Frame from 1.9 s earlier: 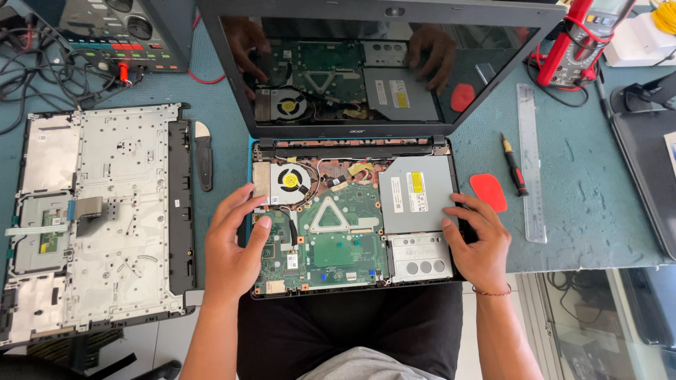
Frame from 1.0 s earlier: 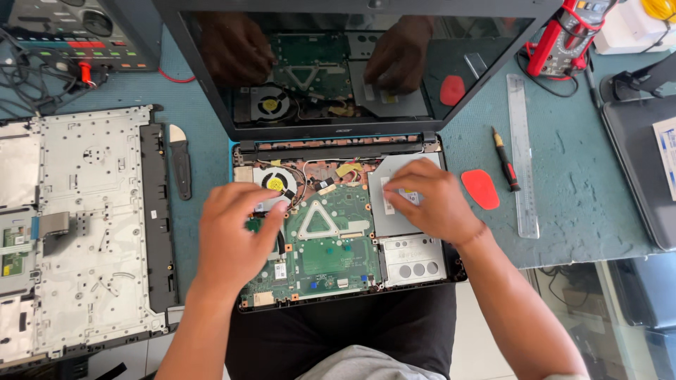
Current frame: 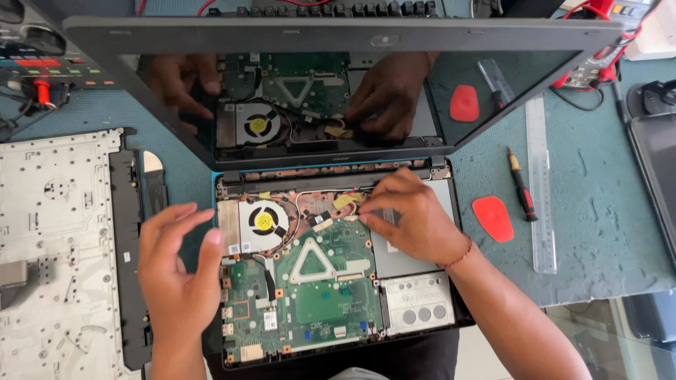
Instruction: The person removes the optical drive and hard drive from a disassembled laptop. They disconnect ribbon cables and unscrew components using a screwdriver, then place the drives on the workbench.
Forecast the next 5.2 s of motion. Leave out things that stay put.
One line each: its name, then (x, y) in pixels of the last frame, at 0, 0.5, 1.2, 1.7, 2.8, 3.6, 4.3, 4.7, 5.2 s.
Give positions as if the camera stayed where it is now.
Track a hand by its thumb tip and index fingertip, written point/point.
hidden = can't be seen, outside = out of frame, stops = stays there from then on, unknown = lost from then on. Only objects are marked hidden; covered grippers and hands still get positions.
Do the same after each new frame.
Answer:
left hand: (216, 232)/(213, 215) (210, 256)/(204, 230) (217, 249)/(212, 230) (219, 247)/(213, 230) (214, 247)/(211, 229) (215, 246)/(211, 230) (213, 247)/(210, 229) (213, 246)/(211, 228) (223, 245)/(218, 228)
right hand: (360, 217)/(359, 214) (362, 214)/(360, 210) (357, 215)/(359, 215) (357, 212)/(361, 215) (352, 210)/(351, 214) (363, 207)/(358, 213) (370, 202)/(350, 212) (364, 201)/(359, 215) (364, 201)/(357, 211)

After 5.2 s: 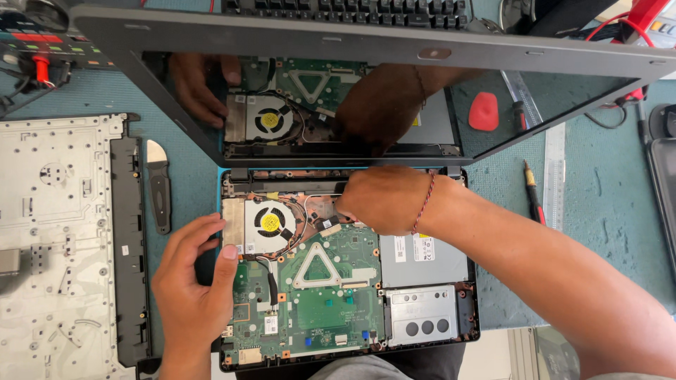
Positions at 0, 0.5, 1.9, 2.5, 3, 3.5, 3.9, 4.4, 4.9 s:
left hand: (229, 247)/(224, 227) (241, 249)/(230, 226) (364, 231)/(362, 225) (343, 192)/(344, 189) (333, 190)/(339, 187) (328, 191)/(333, 195) (299, 254)/(299, 246) (227, 270)/(218, 254) (225, 273)/(233, 249)
right hand: (375, 207)/(367, 217) (376, 204)/(357, 217) (428, 207)/(424, 196) (469, 197)/(468, 184) (453, 198)/(448, 190) (461, 205)/(458, 191) (483, 243)/(483, 234) (475, 258)/(475, 245) (478, 259)/(483, 262)

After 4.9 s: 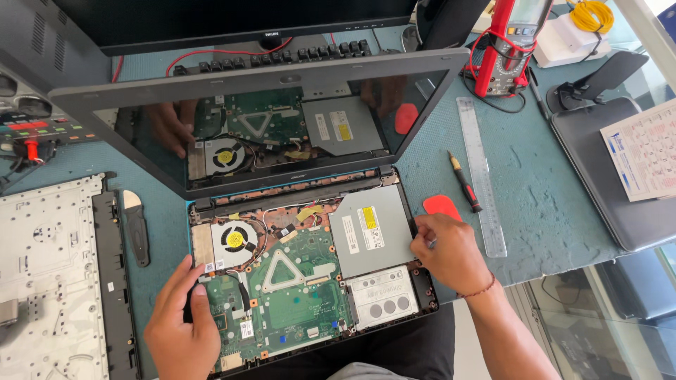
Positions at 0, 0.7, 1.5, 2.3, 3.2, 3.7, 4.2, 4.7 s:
left hand: (197, 288)/(202, 266) (196, 287)/(204, 268) (342, 250)/(329, 228) (328, 237)/(322, 219) (326, 237)/(324, 226) stops
right hand: (423, 240)/(426, 241) (398, 229)/(414, 224) (385, 228)/(412, 209) (386, 226)/(411, 205) (386, 230)/(413, 217) (390, 226)/(415, 218) (399, 223)/(416, 226) (401, 220)/(416, 224)

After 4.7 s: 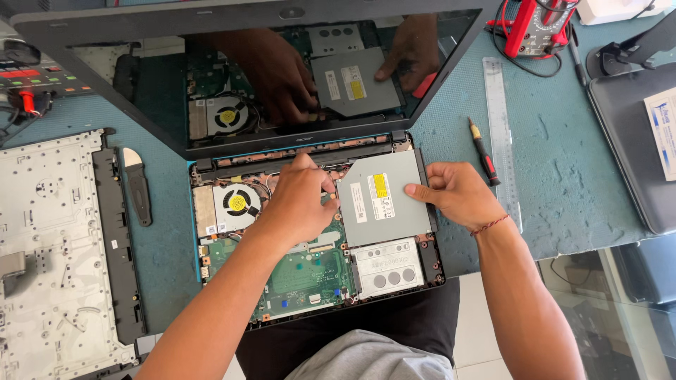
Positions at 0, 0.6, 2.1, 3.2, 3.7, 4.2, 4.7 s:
silver optical drive with yellow label: (382, 198) (400, 195) (531, 162) (516, 164) stops
left hand: (332, 206)/(330, 197) (335, 206)/(330, 190) (203, 261)/(201, 251) (213, 207)/(218, 205) (234, 199)/(243, 195) (242, 228)/(239, 218) (245, 229)/(240, 228)
right hand: (412, 190)/(427, 195) (421, 179)/(431, 188) (555, 175)/(584, 180) (336, 187)/(331, 183) (322, 179)/(314, 176) (258, 225)/(261, 227) (257, 225)/(265, 223)

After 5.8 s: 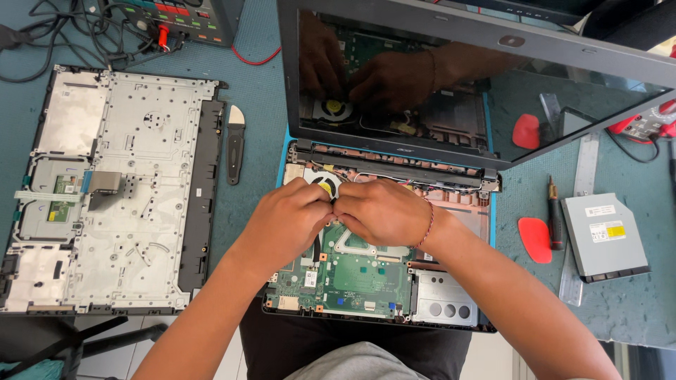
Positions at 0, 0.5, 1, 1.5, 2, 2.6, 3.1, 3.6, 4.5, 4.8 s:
left hand: (329, 212)/(319, 219) (329, 210)/(321, 222) (330, 209)/(324, 217) (331, 214)/(323, 222) (332, 216)/(324, 223) (358, 209)/(355, 204) (360, 209)/(361, 200) (361, 209)/(360, 202) (362, 204)/(371, 207) (363, 205)/(370, 209)
right hand: (344, 216)/(352, 215) (345, 216)/(351, 215) (344, 217)/(351, 214) (366, 198)/(368, 202) (355, 203)/(357, 208) (388, 199)/(382, 196) (391, 202)/(387, 203) (390, 205)/(384, 202) (384, 202)/(386, 202) (384, 202)/(386, 200)

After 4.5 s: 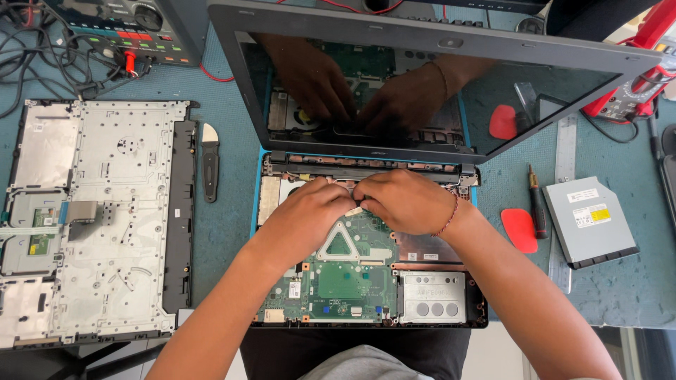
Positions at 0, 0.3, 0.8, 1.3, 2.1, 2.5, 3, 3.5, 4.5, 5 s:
left hand: (340, 207)/(349, 209) (340, 208)/(349, 211) (343, 211)/(350, 212) (342, 210)/(348, 211) (338, 207)/(345, 208) (344, 212)/(346, 214) (347, 217)/(345, 203) (346, 217)/(346, 201) (338, 206)/(338, 205) (337, 205)/(331, 207)
right hand: (362, 203)/(365, 203) (362, 203)/(365, 201) (363, 202)/(367, 201) (364, 202)/(368, 202) (352, 204)/(365, 210) (355, 209)/(361, 213) (356, 210)/(362, 216) (353, 203)/(358, 203) (355, 207)/(363, 213) (353, 200)/(361, 205)

